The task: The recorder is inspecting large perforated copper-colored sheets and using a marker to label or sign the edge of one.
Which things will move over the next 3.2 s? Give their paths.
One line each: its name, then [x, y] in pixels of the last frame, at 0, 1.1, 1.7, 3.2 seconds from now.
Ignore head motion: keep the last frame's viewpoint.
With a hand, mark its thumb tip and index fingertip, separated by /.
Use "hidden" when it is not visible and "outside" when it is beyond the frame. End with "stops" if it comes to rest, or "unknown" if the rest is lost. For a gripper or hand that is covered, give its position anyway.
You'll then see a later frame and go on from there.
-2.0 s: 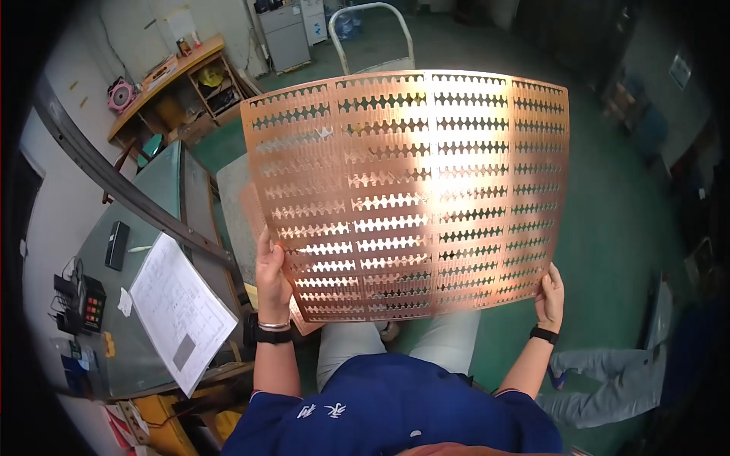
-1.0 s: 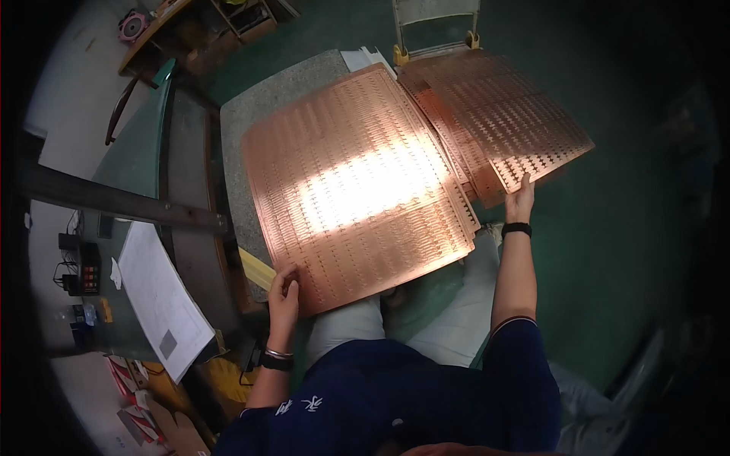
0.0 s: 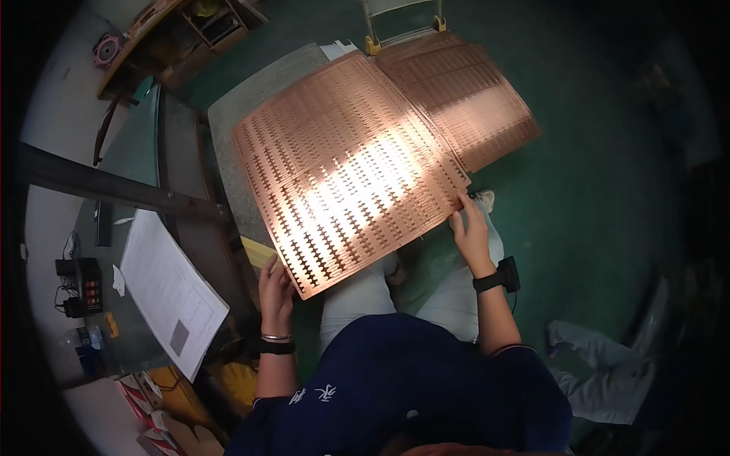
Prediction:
perforated copper sheet: [348, 173] [430, 148] [474, 197] [463, 164]
left hand: [281, 265]/[281, 256] [343, 251]/[353, 238] [307, 187]/[310, 180] [278, 201]/[281, 203]
right hand: [460, 213]/[463, 193] [530, 231]/[525, 214] [591, 267]/[589, 246] [581, 255]/[580, 238]

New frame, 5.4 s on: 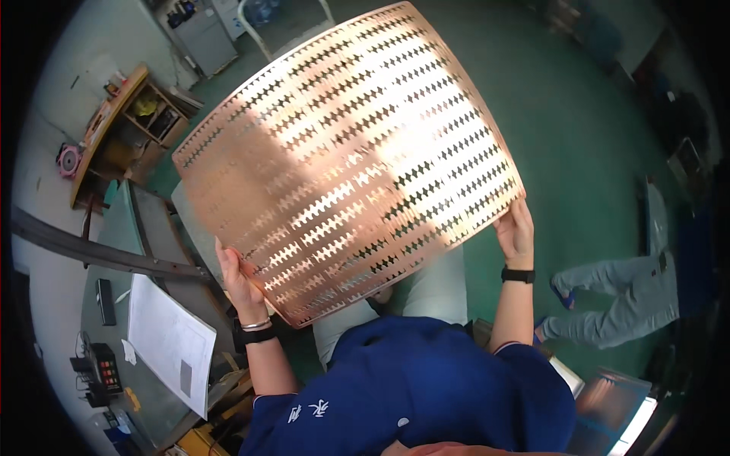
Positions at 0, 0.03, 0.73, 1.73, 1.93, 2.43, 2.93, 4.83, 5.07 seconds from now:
perforated copper sheet: [354, 162] [351, 163] [351, 161] [378, 113] [380, 100] [379, 105] [371, 102] [355, 112] [355, 112]
perforated copper sheet: [289, 207] [289, 207] [289, 207] [289, 207] [289, 207] [289, 207] [289, 207] [302, 198] [314, 195]
left hand: [226, 248]/[220, 230] [226, 249]/[221, 231] [232, 251]/[227, 230] [262, 272]/[266, 262] [264, 287]/[268, 278] [278, 299]/[282, 293] [278, 299]/[282, 292] [320, 278]/[327, 283] [336, 274]/[344, 278]
right hand: [520, 201]/[507, 184] [515, 200]/[506, 185] [508, 205]/[503, 191] [479, 156]/[466, 146] [454, 131]/[442, 122] [445, 146]/[435, 139] [418, 149]/[418, 156] [411, 197]/[415, 194] [407, 201]/[401, 197]

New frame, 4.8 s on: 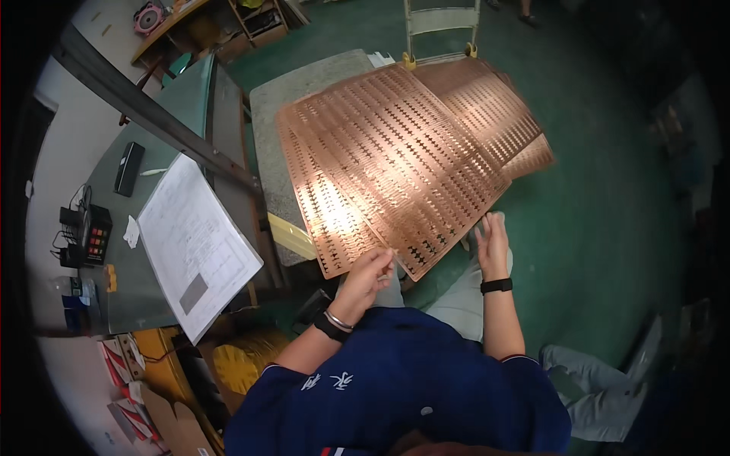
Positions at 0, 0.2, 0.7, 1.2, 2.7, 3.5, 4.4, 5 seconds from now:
perforated copper sheet: [399, 162] [405, 163] [433, 156] [478, 171] [487, 161] [487, 219] [482, 190] [484, 168]
left hand: [387, 250]/[391, 257] [405, 254]/[409, 260] [416, 262]/[425, 258] [302, 149]/[307, 138] [317, 155]/[317, 146] [351, 168]/[372, 156] [343, 170]/[344, 145] [333, 173]/[332, 147]
right hand: [496, 216]/[495, 213] [491, 218]/[485, 211] [514, 203]/[512, 191] [597, 244]/[596, 226] [607, 258]/[611, 244] [606, 246]/[605, 230] [601, 278]/[597, 260] [581, 282]/[583, 265]

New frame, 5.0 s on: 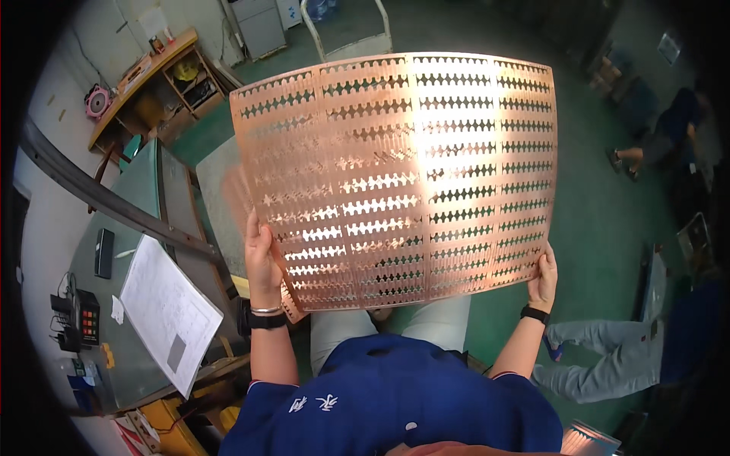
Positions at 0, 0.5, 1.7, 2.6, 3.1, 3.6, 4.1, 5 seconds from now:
perforated copper sheet: [411, 182] [403, 183] [361, 186] [343, 216] [341, 216] [328, 232] [336, 216] [348, 183]
left hand: [264, 227]/[260, 204] [275, 225]/[273, 202] [257, 217]/[261, 205] [256, 256]/[261, 255] [260, 251]/[265, 254] [256, 252]/[261, 257] [254, 254]/[258, 256] [274, 242]/[280, 232]
right hand: [543, 255]/[540, 238] [543, 255]/[539, 240] [510, 223]/[501, 216] [406, 282]/[407, 284] [400, 287]/[401, 288] [390, 283]/[391, 285] [390, 282]/[393, 283] [527, 239]/[528, 234]

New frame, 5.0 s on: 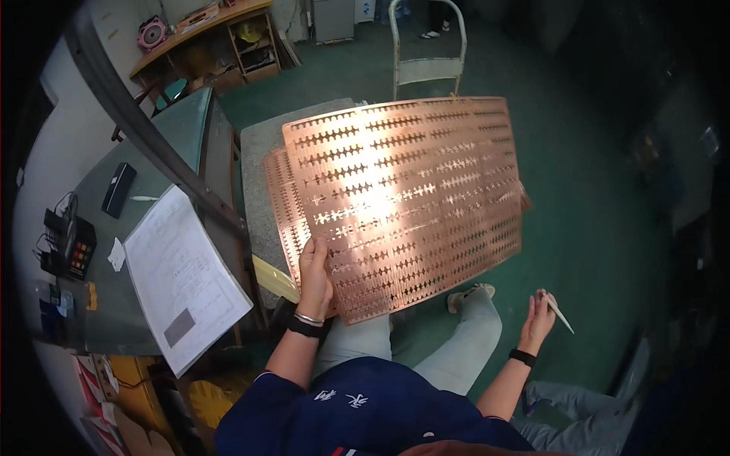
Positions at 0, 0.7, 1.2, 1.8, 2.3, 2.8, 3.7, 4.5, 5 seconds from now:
perforated copper sheet: [411, 203] [479, 247] [499, 267] [514, 264] [493, 253] [459, 274] [474, 253] [457, 254] [466, 248]
slim white pen-like tool: [559, 312] [598, 335] [613, 331] [612, 338] [612, 287] [601, 306] [584, 333] [497, 373] [463, 374]
left hand: [318, 239]/[326, 230] [357, 264]/[371, 258] [377, 264]/[392, 260] [372, 251]/[386, 241] [335, 239]/[340, 229] [351, 241]/[352, 219] [367, 237]/[382, 216] [360, 226]/[370, 205] [358, 229]/[368, 207]
right hand: [546, 298]/[547, 293] [612, 310]/[618, 297] [625, 306]/[637, 297] [620, 307]/[619, 299] [618, 263]/[619, 245] [593, 271]/[595, 252] [592, 292]/[592, 276] [475, 358]/[473, 351] [444, 365]/[450, 358]

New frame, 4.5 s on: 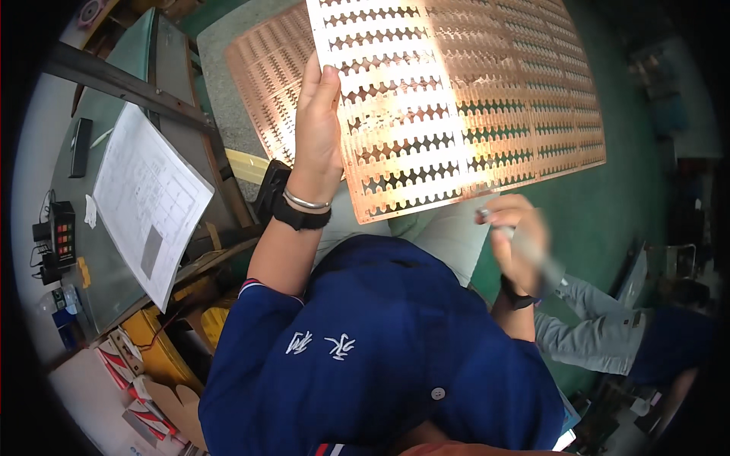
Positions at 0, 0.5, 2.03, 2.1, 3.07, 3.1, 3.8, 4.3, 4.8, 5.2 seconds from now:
perforated copper sheet: [462, 91] [472, 90] [456, 83] [452, 81] [442, 80] [442, 80] [439, 81] [434, 80] [430, 80] [425, 82]
slim white pen-like tool: [527, 249] [484, 249] [471, 268] [471, 268] [456, 271] [456, 271] [456, 269] [458, 262] [459, 269] [449, 270]
left hand: [332, 66]/[343, 43] [332, 76]/[342, 51] [329, 70]/[337, 42] [328, 69]/[335, 41] [314, 73]/[321, 43] [314, 74]/[319, 43] [315, 76]/[319, 46] [313, 79]/[318, 47] [309, 80]/[312, 49] [306, 79]/[310, 49]
right hand: [498, 228]/[495, 218] [459, 237]/[466, 227] [448, 243]/[441, 231] [449, 240]/[444, 227] [439, 239]/[439, 220] [439, 239]/[439, 220] [437, 236]/[438, 216] [439, 227]/[439, 208] [437, 235]/[440, 224] [430, 235]/[432, 224]

